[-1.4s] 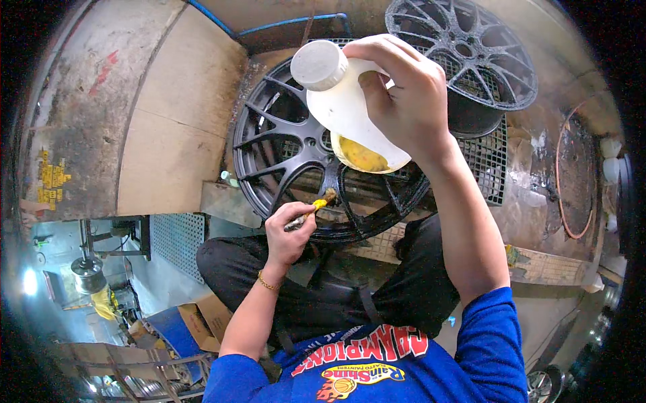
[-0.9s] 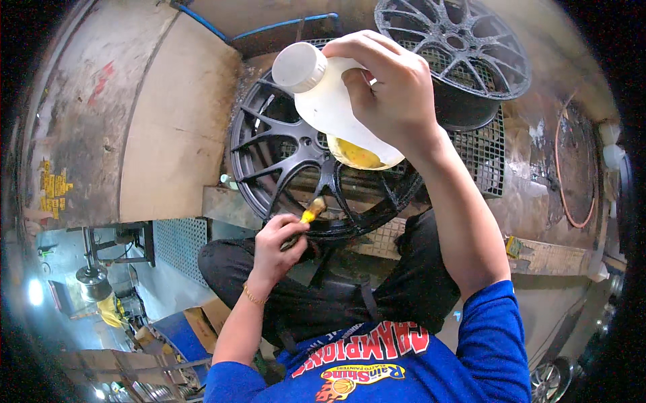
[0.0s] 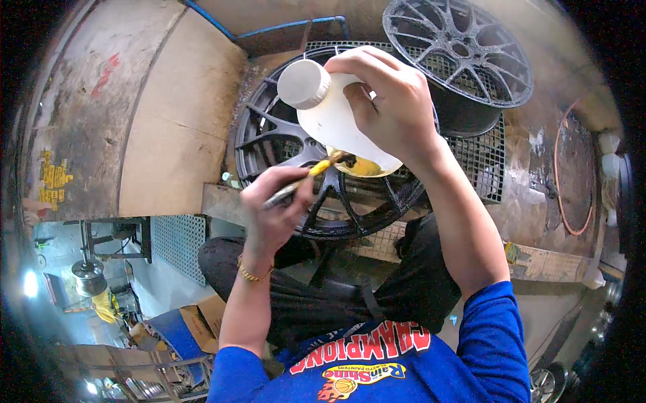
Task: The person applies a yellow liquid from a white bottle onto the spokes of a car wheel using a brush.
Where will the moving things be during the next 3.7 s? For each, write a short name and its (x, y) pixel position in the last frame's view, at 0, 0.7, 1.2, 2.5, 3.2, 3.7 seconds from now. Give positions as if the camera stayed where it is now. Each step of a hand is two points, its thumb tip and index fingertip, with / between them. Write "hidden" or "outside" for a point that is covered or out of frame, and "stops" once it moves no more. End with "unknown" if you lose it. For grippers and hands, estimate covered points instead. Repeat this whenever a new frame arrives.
yellow-handled paintbrush: (311, 174) (278, 199) (271, 231) (304, 229) (324, 225) (315, 179)
left hand: (305, 183)/(301, 171) (272, 199)/(273, 196) (267, 232)/(266, 229) (306, 234)/(305, 226) (327, 226)/(323, 221) (315, 184)/(312, 177)

